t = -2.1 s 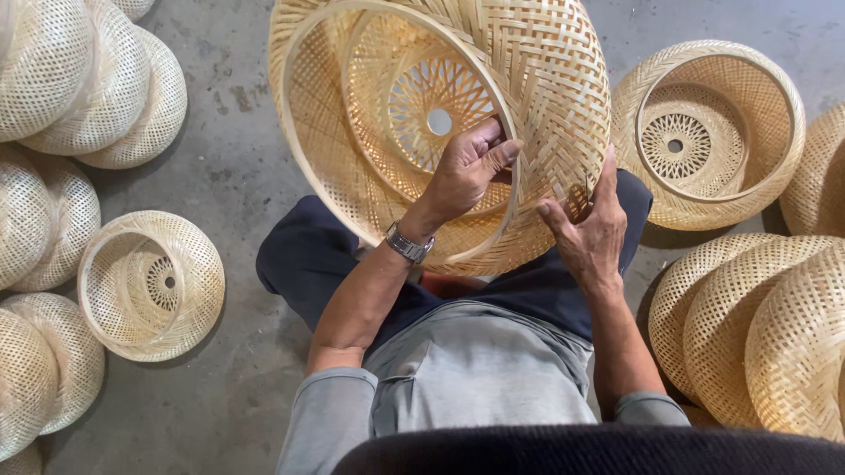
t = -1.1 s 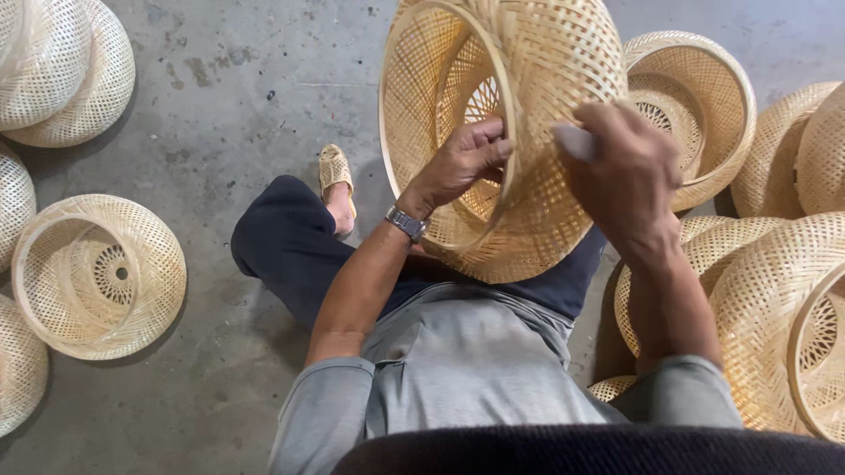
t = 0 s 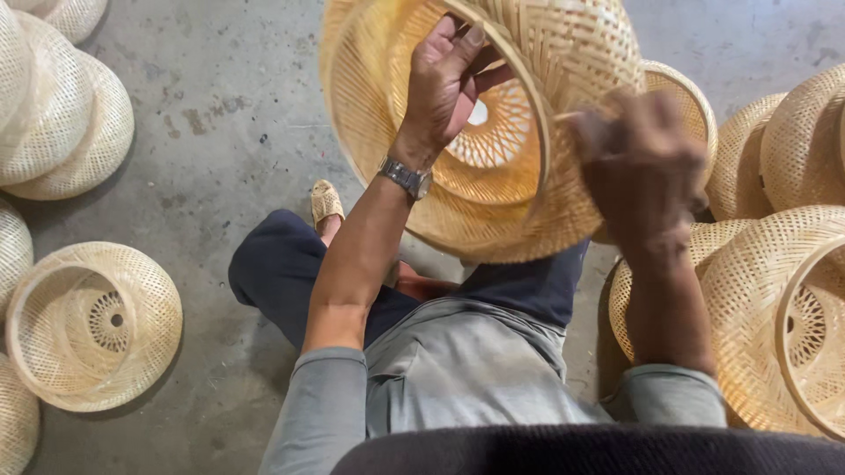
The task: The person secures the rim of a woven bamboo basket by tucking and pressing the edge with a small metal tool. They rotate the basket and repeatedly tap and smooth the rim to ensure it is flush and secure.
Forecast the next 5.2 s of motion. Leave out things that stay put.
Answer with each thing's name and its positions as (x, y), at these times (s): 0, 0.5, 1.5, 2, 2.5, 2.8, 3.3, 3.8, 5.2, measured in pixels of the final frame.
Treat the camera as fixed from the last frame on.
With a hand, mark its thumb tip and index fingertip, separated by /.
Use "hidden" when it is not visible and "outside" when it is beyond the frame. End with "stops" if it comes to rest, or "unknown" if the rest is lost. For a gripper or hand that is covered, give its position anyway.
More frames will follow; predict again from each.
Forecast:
large woven bamboo basket: (481, 108) (432, 86) (328, 105) (318, 123) (311, 128) (309, 130) (324, 127) (313, 132) (323, 133)
knife with wooden handle: (634, 156) (606, 158) (548, 203) (546, 204) (532, 161) (529, 165) (531, 154) (533, 143) (581, 154)
left hand: (475, 31)/(488, 19) (462, 32)/(475, 21) (480, 80)/(482, 61) (456, 123)/(431, 72) (459, 133)/(432, 83) (451, 134)/(422, 87) (464, 142)/(438, 98) (472, 152)/(437, 108) (494, 182)/(450, 116)
right hand: (581, 124)/(607, 112) (576, 128)/(575, 94) (537, 177)/(511, 177) (529, 178)/(505, 152) (484, 174)/(512, 104) (481, 172)/(515, 105) (516, 148)/(516, 70) (493, 161)/(511, 85) (520, 191)/(518, 136)

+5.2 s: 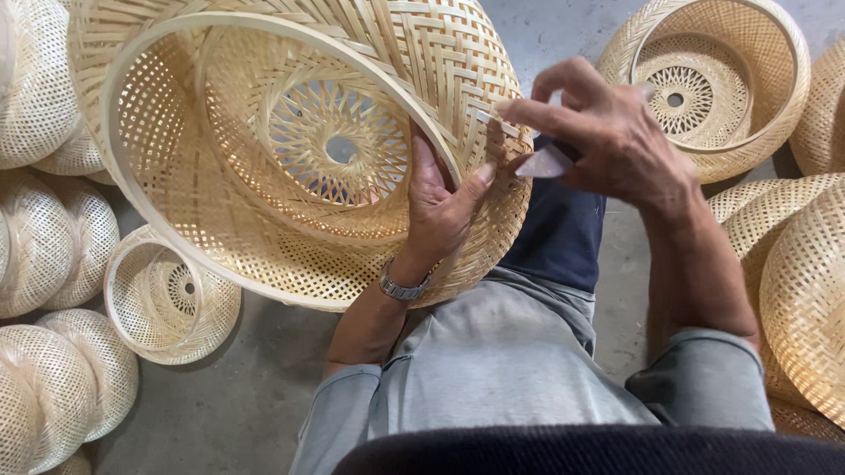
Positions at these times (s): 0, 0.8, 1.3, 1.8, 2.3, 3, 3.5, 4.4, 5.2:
knife with wooden handle: (584, 129) (585, 108) (588, 118) (592, 111) (574, 110) (564, 124) (549, 110) (542, 104) (532, 118)
left hand: (486, 167)/(435, 97) (477, 170)/(419, 97) (474, 170)/(417, 93) (475, 174)/(413, 96) (474, 175)/(407, 98) (474, 165)/(412, 90) (482, 158)/(423, 88) (415, 117)/(422, 83) (396, 79)/(380, 31)
right hand: (518, 174)/(509, 115) (510, 174)/(487, 127) (521, 168)/(471, 133) (532, 160)/(469, 129) (512, 170)/(476, 143) (530, 156)/(475, 154) (500, 137)/(518, 37) (478, 120)/(491, 27) (470, 143)/(507, 36)

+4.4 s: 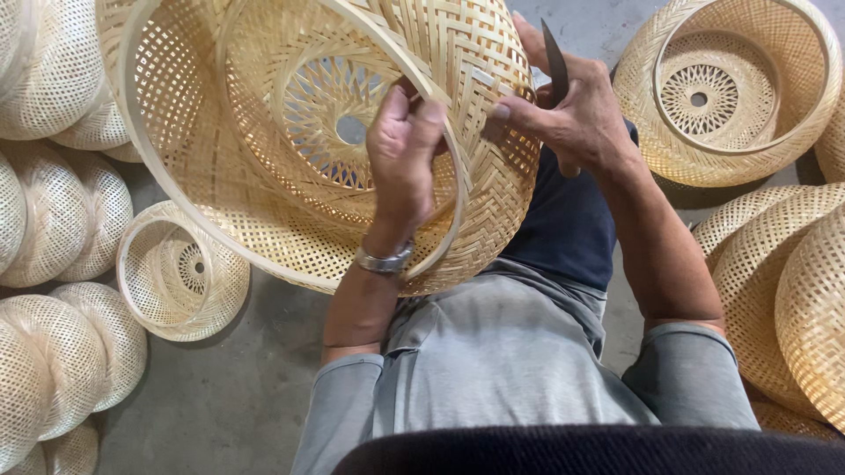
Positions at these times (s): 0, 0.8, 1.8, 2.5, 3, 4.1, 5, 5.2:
large woven bamboo basket: (318, 116) (322, 117) (320, 84) (303, 77) (304, 67) (320, 92) (388, 132) (397, 139)
knife with wooden handle: (560, 95) (549, 109) (579, 107) (557, 96) (536, 91) (545, 114) (629, 163) (650, 151)
left hand: (431, 101)/(440, 68) (415, 61)/(401, 11) (453, 79)/(428, 29) (440, 69)/(406, 21) (434, 71)/(402, 22) (459, 79)/(413, 27) (538, 134)/(533, 81) (541, 133)/(546, 82)
right hand: (494, 108)/(514, 14) (485, 131)/(529, 25) (544, 98)/(566, 37) (504, 99)/(485, 31) (491, 90)/(460, 12) (507, 119)/(471, 44) (612, 170)/(620, 108) (595, 154)/(603, 104)

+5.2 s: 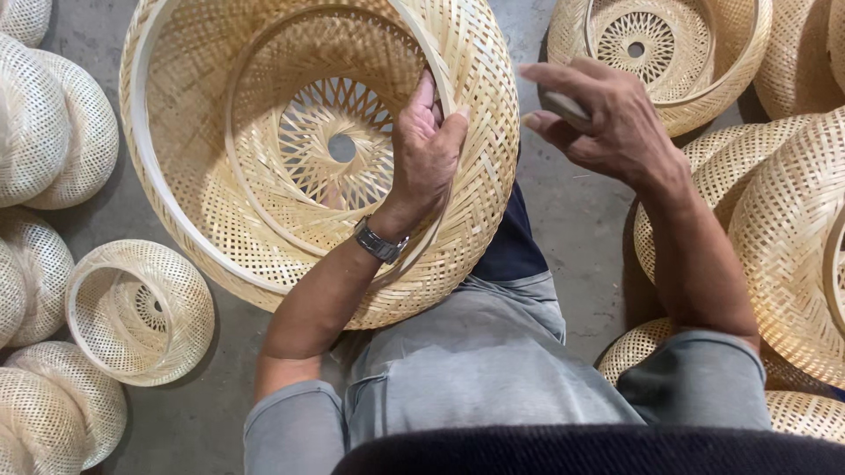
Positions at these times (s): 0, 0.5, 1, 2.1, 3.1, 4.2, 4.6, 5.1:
knife with wooden handle: (576, 113) (564, 96) (572, 70) (530, 95) (519, 97) (580, 116) (579, 119) (564, 122)
left hand: (466, 110)/(464, 56) (467, 111)/(461, 57) (468, 113)/(462, 58) (478, 126)/(456, 57) (484, 130)/(463, 65) (474, 115)/(457, 60) (474, 119)/(459, 59) (471, 123)/(451, 64)
right hand: (523, 124)/(522, 71) (504, 140)/(485, 64) (504, 138)/(480, 63) (474, 132)/(485, 94) (469, 129)/(472, 94) (520, 159)/(476, 111) (504, 171)/(481, 115) (508, 123)/(522, 63)

